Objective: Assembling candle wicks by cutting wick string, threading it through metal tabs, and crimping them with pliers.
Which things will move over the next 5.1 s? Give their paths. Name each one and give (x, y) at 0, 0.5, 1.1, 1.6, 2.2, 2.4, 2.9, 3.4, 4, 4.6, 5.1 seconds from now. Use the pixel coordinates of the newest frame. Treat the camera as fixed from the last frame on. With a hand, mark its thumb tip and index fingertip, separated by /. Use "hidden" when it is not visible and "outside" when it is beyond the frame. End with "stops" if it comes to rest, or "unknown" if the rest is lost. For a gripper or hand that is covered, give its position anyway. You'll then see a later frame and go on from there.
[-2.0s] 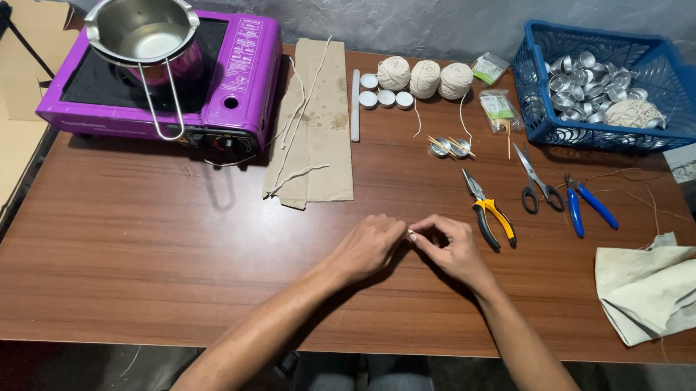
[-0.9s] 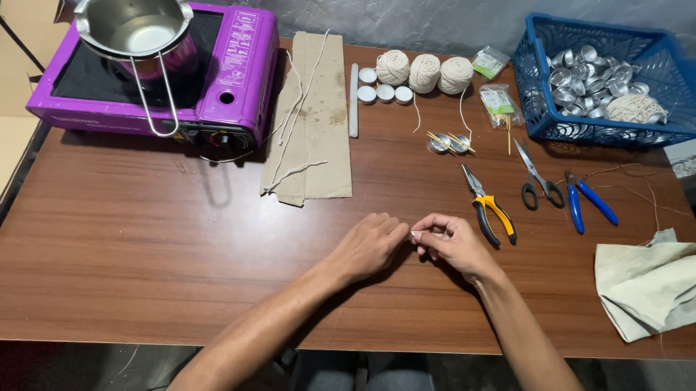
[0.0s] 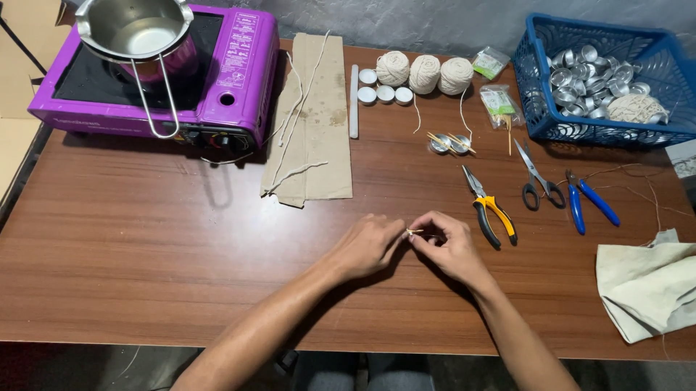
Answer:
small wooden stick pair with binding: (412, 231) (411, 231) (411, 231) (407, 217) (406, 218) (408, 220) (411, 225) (412, 227) (412, 227) (414, 228) (411, 220)
left hand: (402, 237)/(396, 242) (403, 235)/(397, 241) (402, 235)/(396, 243) (400, 225)/(394, 236) (397, 221)/(391, 236) (395, 221)/(389, 239) (400, 225)/(390, 243) (404, 229)/(394, 244) (407, 230)/(396, 245) (407, 233)/(399, 245) (404, 226)/(398, 238)
right hand: (410, 237)/(409, 227) (414, 238)/(412, 229) (413, 238)/(409, 232) (416, 227)/(412, 206) (411, 231)/(408, 231) (408, 233)/(406, 232) (414, 232)/(407, 221) (412, 233)/(407, 224) (412, 231)/(409, 227) (414, 231)/(410, 228) (412, 226)/(407, 221)

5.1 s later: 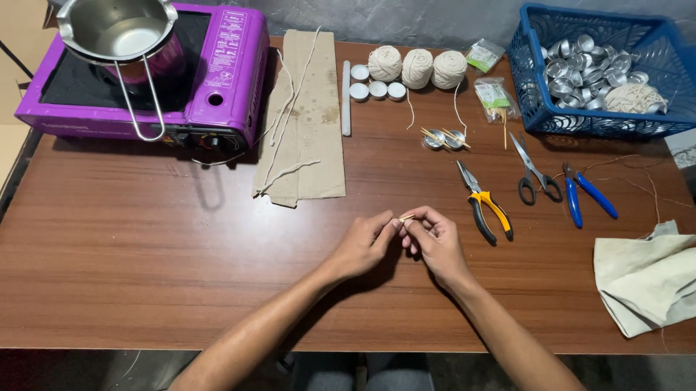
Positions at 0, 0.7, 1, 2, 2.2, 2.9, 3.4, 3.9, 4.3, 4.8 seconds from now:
small wooden stick pair with binding: (405, 217) (398, 223) (398, 228) (399, 236) (397, 229) stops
blue-handled wire cutters: (580, 191) (580, 191) (580, 191) (580, 191) (580, 191) (580, 191) (576, 190) (549, 203) (449, 242) (438, 239)
left hand: (397, 224)/(391, 236) (398, 222)/(390, 241) (397, 226)/(386, 242) (392, 236)/(381, 248) (390, 231)/(384, 244) (386, 231)/(375, 245) (384, 223)/(368, 240) (387, 222)/(367, 238) (381, 224)/(371, 244) (385, 230)/(374, 249)
right hand: (406, 224)/(400, 219) (401, 227)/(397, 217) (404, 229)/(397, 223) (413, 238)/(412, 238) (404, 243)/(399, 239) (535, 190)/(545, 184) (564, 205)/(577, 198) (548, 216)/(545, 216) (441, 250)/(467, 253) (431, 246)/(456, 246)

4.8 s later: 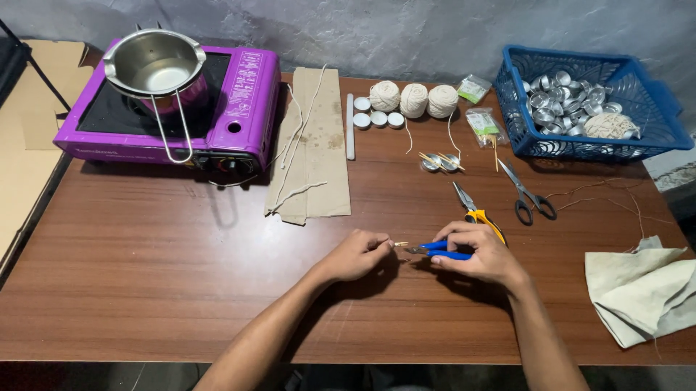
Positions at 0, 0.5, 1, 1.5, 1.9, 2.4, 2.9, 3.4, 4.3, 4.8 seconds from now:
blue-handled wire cutters: (440, 250) (437, 248) (434, 249) (447, 244) (580, 212) (567, 202) (557, 203) (563, 204) stops
right hand: (434, 260)/(457, 259) (431, 259)/(451, 259) (428, 258)/(448, 259) (441, 252)/(459, 254) (569, 203)/(580, 213) (556, 198)/(569, 210) (535, 192)/(546, 188) (405, 244)/(404, 238) (395, 250)/(407, 250) (440, 226)/(451, 215)

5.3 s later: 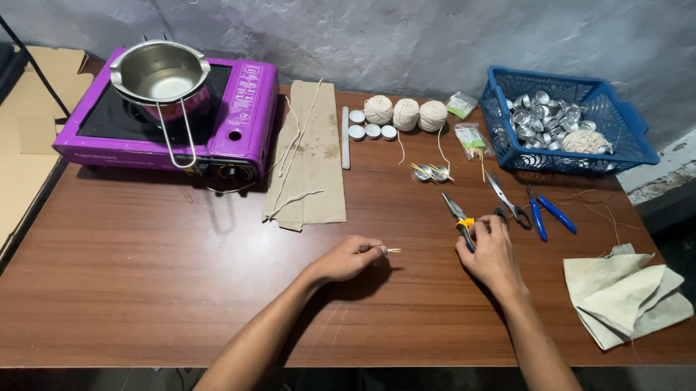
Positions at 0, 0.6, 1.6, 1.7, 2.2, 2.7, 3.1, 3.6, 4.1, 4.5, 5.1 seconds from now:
yellow and black needle-nose pliers: (465, 223) (475, 215) (441, 251) (441, 251) (440, 250) (438, 251) (439, 250) (440, 250) (439, 250) (439, 251) (454, 240)
right hand: (461, 239)/(473, 238) (476, 223)/(457, 219) (429, 268)/(444, 267) (429, 268)/(444, 267) (430, 267)/(446, 267) (428, 267)/(446, 269) (430, 268)/(445, 268) (430, 267)/(447, 268) (430, 268)/(446, 270) (431, 269)/(446, 270) (449, 256)/(446, 270)

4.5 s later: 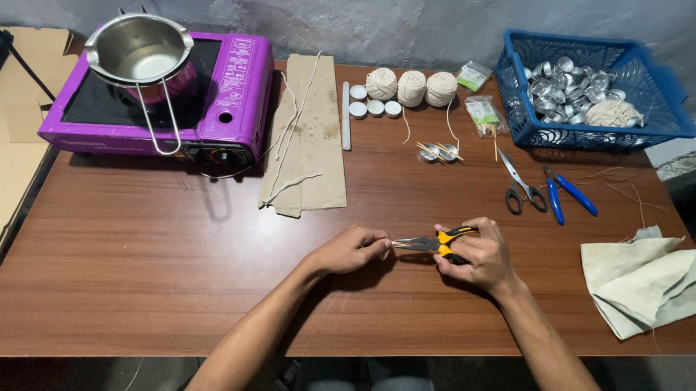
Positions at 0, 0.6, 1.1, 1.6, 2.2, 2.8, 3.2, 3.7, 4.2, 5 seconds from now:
small wooden stick pair with binding: (396, 243) (393, 227) (397, 231) (398, 232) (399, 234) (402, 234) (401, 234) (401, 232) (400, 233) (394, 233)
yellow and black needle-nose pliers: (443, 243) (457, 231) (426, 269) (420, 272) (418, 271) (418, 270) (418, 271) (416, 270) (414, 266) (462, 249)
left hand: (388, 242)/(384, 260) (384, 231)/(380, 248) (391, 234)/(378, 250) (392, 236)/(385, 251) (393, 237)/(398, 253) (394, 235)/(393, 252) (393, 235)/(386, 253) (393, 232)/(388, 250) (393, 233)/(384, 251) (385, 233)/(376, 249)
right hand: (437, 257)/(452, 258) (455, 244)/(453, 259) (434, 277)/(406, 273) (427, 277)/(397, 278) (427, 280)/(443, 305) (423, 275)/(412, 279) (421, 300)/(407, 287) (416, 303)/(411, 291) (417, 299)/(401, 284) (469, 289)/(444, 244)

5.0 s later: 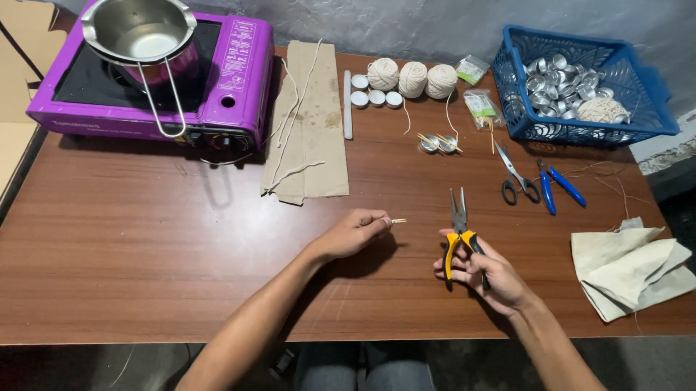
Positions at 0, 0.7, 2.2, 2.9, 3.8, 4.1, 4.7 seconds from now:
yellow and black needle-nose pliers: (461, 237) (463, 215) (443, 224) stops
right hand: (468, 275)/(443, 233) (468, 227)/(453, 192) (449, 229)/(433, 204) (449, 227)/(435, 210) stops

